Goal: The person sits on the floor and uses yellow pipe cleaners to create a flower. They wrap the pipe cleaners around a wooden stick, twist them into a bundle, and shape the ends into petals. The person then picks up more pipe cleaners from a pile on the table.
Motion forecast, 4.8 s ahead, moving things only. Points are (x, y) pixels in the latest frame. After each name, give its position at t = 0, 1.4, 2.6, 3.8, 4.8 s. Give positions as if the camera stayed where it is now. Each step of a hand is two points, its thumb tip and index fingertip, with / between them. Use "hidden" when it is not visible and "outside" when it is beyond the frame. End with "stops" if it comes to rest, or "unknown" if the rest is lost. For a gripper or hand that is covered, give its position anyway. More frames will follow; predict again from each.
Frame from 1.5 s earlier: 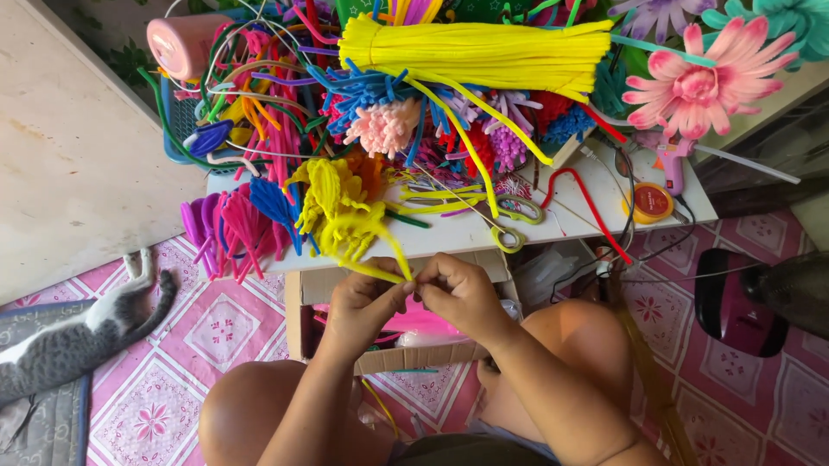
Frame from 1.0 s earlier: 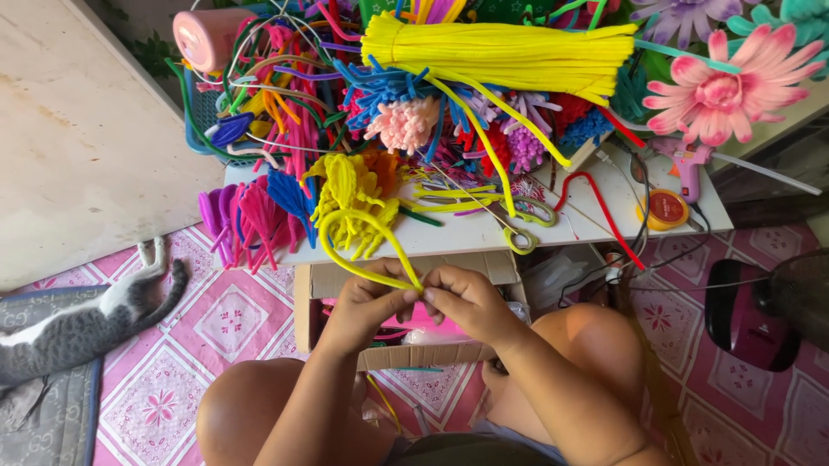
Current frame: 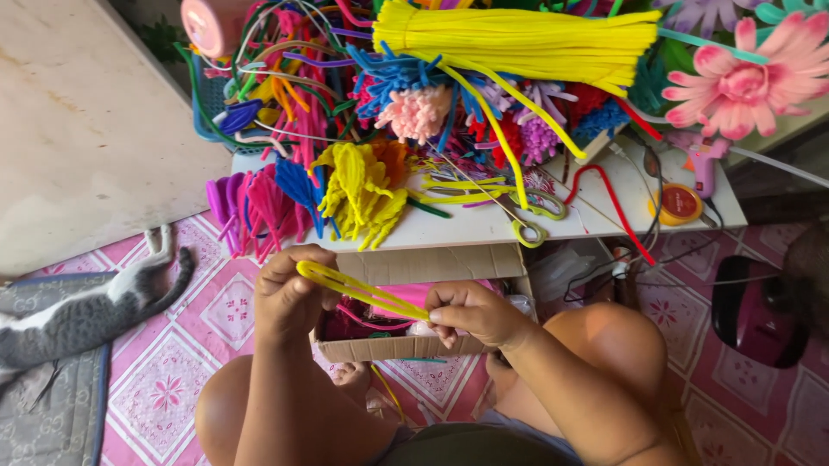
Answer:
looped yellow pipe cleaner: (363, 291) (372, 265) (406, 275) (394, 252) (395, 277)
short yellow pipe cleaner piece: hidden (429, 160) (414, 284) (397, 256) (399, 280)
left hand: (310, 280)/(328, 265) (366, 256)/(373, 249) (402, 267)/(403, 254) (381, 254)/(379, 254) (333, 249)/(358, 237)
right hand: (430, 319)/(430, 327) (446, 176)/(443, 171) (407, 267)/(404, 260) (408, 270)/(402, 266) (414, 294)/(410, 295)

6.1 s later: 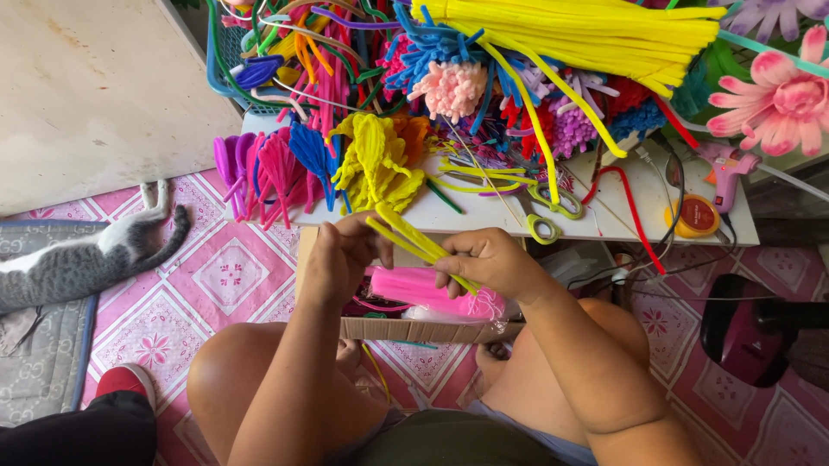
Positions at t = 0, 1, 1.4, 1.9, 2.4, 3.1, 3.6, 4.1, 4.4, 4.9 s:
looped yellow pipe cleaner: (417, 242) (412, 237) (415, 242) (417, 245) (413, 243) (428, 273) (445, 287) (443, 276) stops
short yellow pipe cleaner piece: (408, 246) (405, 243) (424, 254) (427, 263) (426, 265) hidden hidden hidden hidden hidden
left hand: (347, 226)/(392, 221) (413, 244)/(413, 246) (419, 245)/(421, 247) (423, 246)/(419, 248) (416, 240)/(413, 245) (425, 269)/(422, 262) (439, 297)/(437, 293) (431, 279)/(430, 281) (437, 269)/(434, 272) (453, 251)/(447, 262)
right hand: (437, 268)/(434, 272) (429, 245)/(422, 248) (436, 250)/(428, 254) (433, 254)/(428, 261) (426, 258)/(420, 266) (449, 275)/(452, 278) (452, 292)/(459, 285) (452, 277)/(447, 273) (451, 273)/(450, 277) (451, 258)/(451, 272)

